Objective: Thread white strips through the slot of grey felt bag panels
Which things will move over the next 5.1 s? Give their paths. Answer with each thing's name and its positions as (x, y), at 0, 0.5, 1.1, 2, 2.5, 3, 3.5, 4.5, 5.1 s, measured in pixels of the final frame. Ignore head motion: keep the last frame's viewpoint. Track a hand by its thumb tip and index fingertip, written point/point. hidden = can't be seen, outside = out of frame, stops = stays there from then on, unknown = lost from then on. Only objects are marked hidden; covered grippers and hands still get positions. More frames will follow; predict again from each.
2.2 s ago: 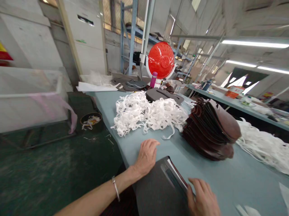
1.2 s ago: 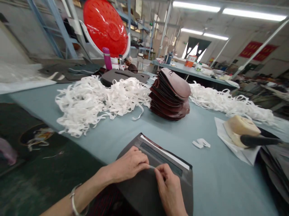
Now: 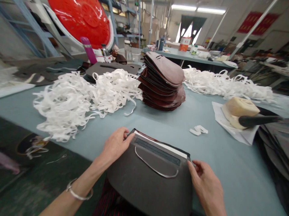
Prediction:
grey felt bag panel: (151, 175) (154, 173) (155, 172) (153, 167) stops
white strip: (154, 170) (154, 170) (154, 170) (154, 170) (154, 170) (158, 166) (160, 152) (161, 149) (161, 148)
left hand: (134, 135)/(129, 134) (141, 139)/(137, 132) (140, 140)/(140, 141) (146, 137)/(145, 134) (143, 135)/(143, 129) (142, 155)/(142, 153) (142, 142)/(142, 146) (138, 139)/(137, 141) (143, 156)/(150, 145)
right hand: (187, 163)/(190, 164) (187, 159)/(188, 152) (194, 167)/(185, 154) (189, 161)/(189, 151) (197, 162)/(197, 151) (176, 163)/(170, 156) (179, 163)/(177, 165) (183, 160)/(183, 166) (185, 161)/(184, 166)

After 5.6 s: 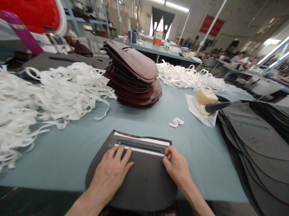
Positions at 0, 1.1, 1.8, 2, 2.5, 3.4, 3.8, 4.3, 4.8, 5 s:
grey felt bag panel: (135, 170) (136, 170) (137, 168) (137, 169) (141, 173) (140, 183) (142, 183) (139, 185) stops
white strip: (140, 151) (147, 154) stops
left hand: (130, 160)/(131, 149) (150, 139)/(152, 135) (164, 146)/(168, 144) (165, 146)/(166, 146) (168, 143)/(164, 146) (156, 175)/(164, 172) (154, 181)/(161, 179) (155, 183)/(160, 182) (152, 182)/(158, 181) (152, 181)/(158, 180)
right hand: (169, 158)/(166, 156) (169, 143)/(168, 139) (172, 147)/(168, 146) (172, 150)/(169, 148) (174, 150)/(171, 150) (178, 191)/(171, 186) (182, 197)/(170, 191) (177, 196)/(167, 189) (173, 194)/(167, 195) (175, 193)/(168, 194)

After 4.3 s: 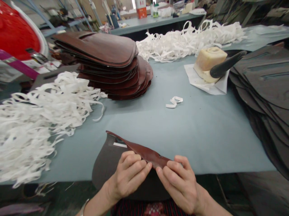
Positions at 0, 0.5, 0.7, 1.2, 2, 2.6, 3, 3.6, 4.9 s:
grey felt bag panel: (138, 170) (138, 170) (138, 170) (138, 170) (133, 171) (132, 167) (124, 167) (118, 163) (123, 164)
white strip: (120, 145) (120, 145) (120, 145) (120, 145) (120, 145) (124, 150) (106, 150) (100, 149) (116, 159)
left hand: (147, 168)/(152, 166) (147, 166)/(151, 165) (147, 166)/(151, 165) (146, 171)/(153, 167) (131, 150)/(134, 144) (119, 153)/(113, 144) (106, 142)/(97, 135) (95, 137)/(93, 135) (105, 146)/(110, 140)
right hand: (166, 178)/(158, 172) (165, 176)/(160, 177) (167, 175)/(161, 177) (165, 179)/(159, 178) (171, 142)/(172, 133) (157, 152)/(155, 153) (126, 146)/(124, 150) (124, 143)/(127, 145) (116, 143)/(113, 142)

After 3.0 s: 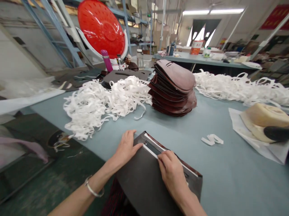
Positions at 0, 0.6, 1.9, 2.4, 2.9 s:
grey felt bag panel: (151, 177) (147, 169) (149, 173) (149, 177) (150, 175)
white strip: (153, 154) (149, 150) (161, 167) (151, 155) (157, 158)
left hand: (141, 143)/(137, 132) (139, 134)/(137, 131) (141, 146)/(146, 144) stops
right hand: (161, 158)/(158, 160) (158, 154)/(159, 157) (150, 149)/(146, 146) (172, 177)/(167, 167) (183, 184)/(177, 181)

